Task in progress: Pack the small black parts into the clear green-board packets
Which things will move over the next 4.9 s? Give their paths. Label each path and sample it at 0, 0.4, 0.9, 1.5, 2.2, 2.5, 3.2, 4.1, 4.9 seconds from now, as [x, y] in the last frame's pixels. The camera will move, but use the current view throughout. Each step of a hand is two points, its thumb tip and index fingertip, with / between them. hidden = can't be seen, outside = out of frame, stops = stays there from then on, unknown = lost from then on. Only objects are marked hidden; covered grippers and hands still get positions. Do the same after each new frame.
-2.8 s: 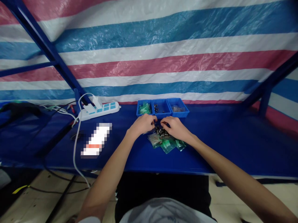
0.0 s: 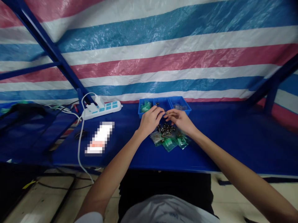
small clear packet: [165, 113] [167, 113] [166, 111] [180, 106] [180, 106] [180, 106] [180, 106] [180, 106] hidden
left hand: [164, 113]/[164, 113] [165, 120]/[169, 112] [163, 114]/[165, 109] [162, 116]/[165, 112] [157, 125]/[160, 122] [160, 123]/[162, 121] [164, 122]/[163, 122] [163, 118]/[164, 118] [165, 117]/[164, 118]
right hand: [167, 116]/[166, 115] [167, 115]/[167, 118] [169, 113]/[168, 114] [183, 107]/[180, 104] [168, 126]/[167, 127] [169, 124]/[168, 127] [167, 119]/[166, 120] [165, 117]/[166, 120] [167, 115]/[167, 119]

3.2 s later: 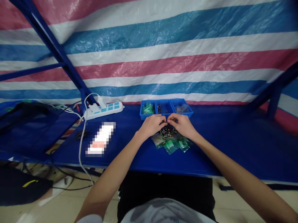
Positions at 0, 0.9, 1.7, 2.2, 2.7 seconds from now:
left hand: [166, 124]/[165, 124] [165, 120]/[166, 120] [167, 119]/[165, 120] [166, 117]/[165, 120] [167, 120]/[165, 124]

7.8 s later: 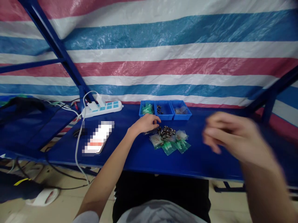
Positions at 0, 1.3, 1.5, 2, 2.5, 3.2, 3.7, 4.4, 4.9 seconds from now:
left hand: [158, 125]/[160, 123] [160, 125]/[162, 127] [160, 125]/[161, 127] [166, 121]/[166, 121] [166, 119]/[166, 121] [166, 119]/[166, 121] [165, 120]/[168, 118] [166, 119]/[166, 123] [167, 120]/[166, 121]

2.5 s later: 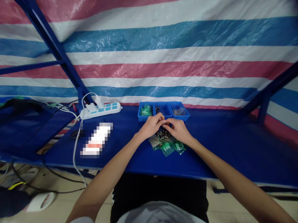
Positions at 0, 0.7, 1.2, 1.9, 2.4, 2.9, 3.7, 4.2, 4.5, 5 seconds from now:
small clear packet: hidden hidden hidden hidden hidden hidden hidden hidden [150, 133] [159, 120]
left hand: [165, 120]/[164, 122] [164, 121]/[165, 122] [164, 121]/[167, 119] [165, 120]/[164, 124] [166, 121]/[164, 122] [164, 120]/[164, 122] [159, 121]/[160, 120] [154, 131]/[156, 127] [153, 129]/[154, 128] [160, 117]/[159, 118]
right hand: [164, 125]/[163, 125] [167, 121]/[164, 120] [166, 121]/[164, 123] [167, 120]/[165, 123] [166, 122]/[164, 125] [166, 121]/[165, 120] [172, 114]/[170, 113] [162, 128]/[160, 130] [162, 128]/[160, 131] [163, 123]/[162, 119]

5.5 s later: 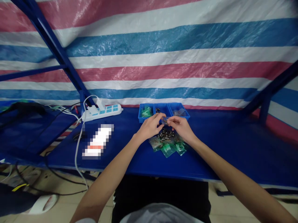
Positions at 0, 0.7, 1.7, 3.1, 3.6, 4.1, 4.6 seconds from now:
small clear packet: [164, 121] [165, 120] [166, 118] [180, 112] stops
left hand: [162, 125]/[166, 118] [163, 121]/[164, 120] [166, 124]/[166, 123] [162, 121]/[165, 118] [162, 128]/[163, 129] [155, 131]/[158, 130] [162, 124]/[165, 123]
right hand: [166, 121]/[167, 122] [165, 122]/[166, 121] [169, 119]/[167, 117] [183, 112]/[183, 108] [165, 129]/[164, 130] [165, 128]/[163, 129] [164, 126]/[163, 128]

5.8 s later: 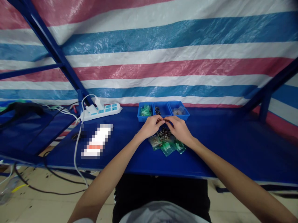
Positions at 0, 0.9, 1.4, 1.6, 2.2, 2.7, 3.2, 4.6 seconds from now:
small black part: [164, 119] [164, 121] [164, 118] [165, 119] [166, 119] [165, 118] [165, 109] hidden
left hand: [164, 121]/[164, 123] [163, 123]/[165, 122] [163, 119]/[164, 118] [164, 119]/[165, 120] [165, 120]/[167, 118] [166, 120]/[164, 122] [160, 117]/[161, 118] [147, 133]/[148, 127]
right hand: [167, 122]/[163, 121] [165, 121]/[166, 127] [166, 121]/[164, 120] [166, 121]/[164, 119] [166, 120]/[166, 123] [166, 121]/[164, 120] [166, 111]/[164, 110] [162, 125]/[161, 128]

